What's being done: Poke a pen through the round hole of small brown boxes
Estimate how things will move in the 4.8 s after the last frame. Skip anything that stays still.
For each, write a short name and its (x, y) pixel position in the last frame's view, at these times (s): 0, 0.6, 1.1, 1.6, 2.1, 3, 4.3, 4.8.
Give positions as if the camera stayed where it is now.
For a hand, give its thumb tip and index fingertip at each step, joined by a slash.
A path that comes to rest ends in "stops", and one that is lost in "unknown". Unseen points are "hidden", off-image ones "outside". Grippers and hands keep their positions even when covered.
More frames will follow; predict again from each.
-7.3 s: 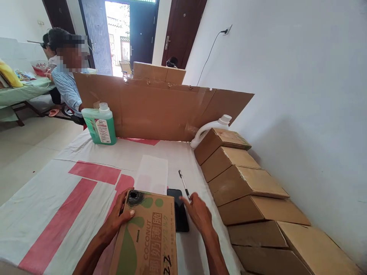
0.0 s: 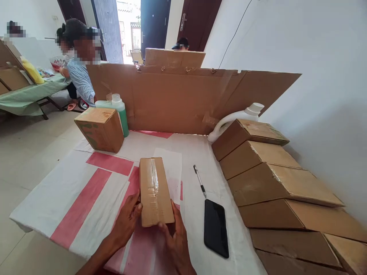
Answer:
clear and black pen: (200, 181) (200, 181) (200, 181) (200, 181) (200, 181) (200, 181) (225, 181) (196, 195)
narrow brown box with white label: (155, 192) (171, 189) (172, 191) (162, 193) (164, 232) (156, 234) (153, 242) (151, 242)
left hand: (141, 204)/(144, 190) (159, 198)/(158, 177) (155, 159)/(158, 163) (137, 170)/(138, 163) (147, 235)/(135, 240) (157, 192)/(157, 177) (164, 214)/(159, 182) (162, 212)/(156, 181)
right hand: (165, 218)/(173, 200) (188, 223)/(190, 205) (174, 215)/(195, 205) unknown

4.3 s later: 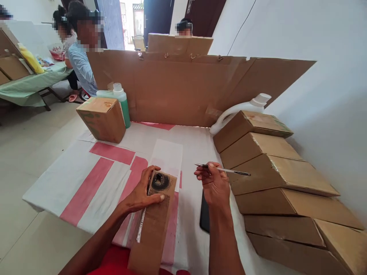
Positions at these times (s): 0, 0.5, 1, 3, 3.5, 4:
clear and black pen: (224, 170) (194, 181) (191, 168) (192, 176) stops
black smartphone: (205, 213) (205, 213) (205, 213) (145, 232) (150, 224) (182, 214)
narrow brown box with white label: (153, 222) (151, 222) (150, 214) hidden hidden (148, 216)
left hand: (163, 198)/(159, 170) (162, 196)/(157, 170) (157, 189)/(151, 165) unknown
right hand: (203, 163)/(201, 168) (175, 179)/(174, 183) (186, 170)/(188, 173) (162, 208)/(133, 218) (168, 206)/(139, 211) (202, 204)/(169, 196)

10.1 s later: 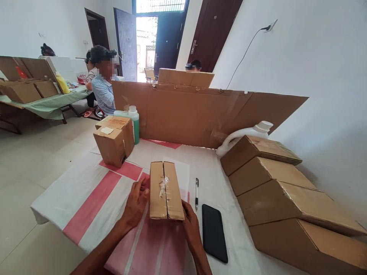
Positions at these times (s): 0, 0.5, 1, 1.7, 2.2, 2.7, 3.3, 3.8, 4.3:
clear and black pen: (197, 193) (197, 193) (197, 193) (197, 193) (197, 193) (197, 193) (197, 193) (197, 193) (195, 185)
taped brown box with torn corner hole: (166, 191) (163, 192) (167, 194) (166, 187) (160, 189) (166, 209) (168, 230) (157, 232) (158, 225)
left hand: (146, 187)/(146, 177) (151, 162)/(158, 173) (141, 185)/(143, 197) (141, 178)/(142, 183) (144, 188)/(146, 173) (143, 206)/(153, 187) (179, 201)/(179, 191) (165, 201)/(161, 194) (159, 192)/(164, 191)
right hand: (179, 206)/(176, 200) (171, 221)/(172, 210) (196, 189)/(184, 185) (199, 193)/(184, 193) (184, 186)/(171, 182) unknown

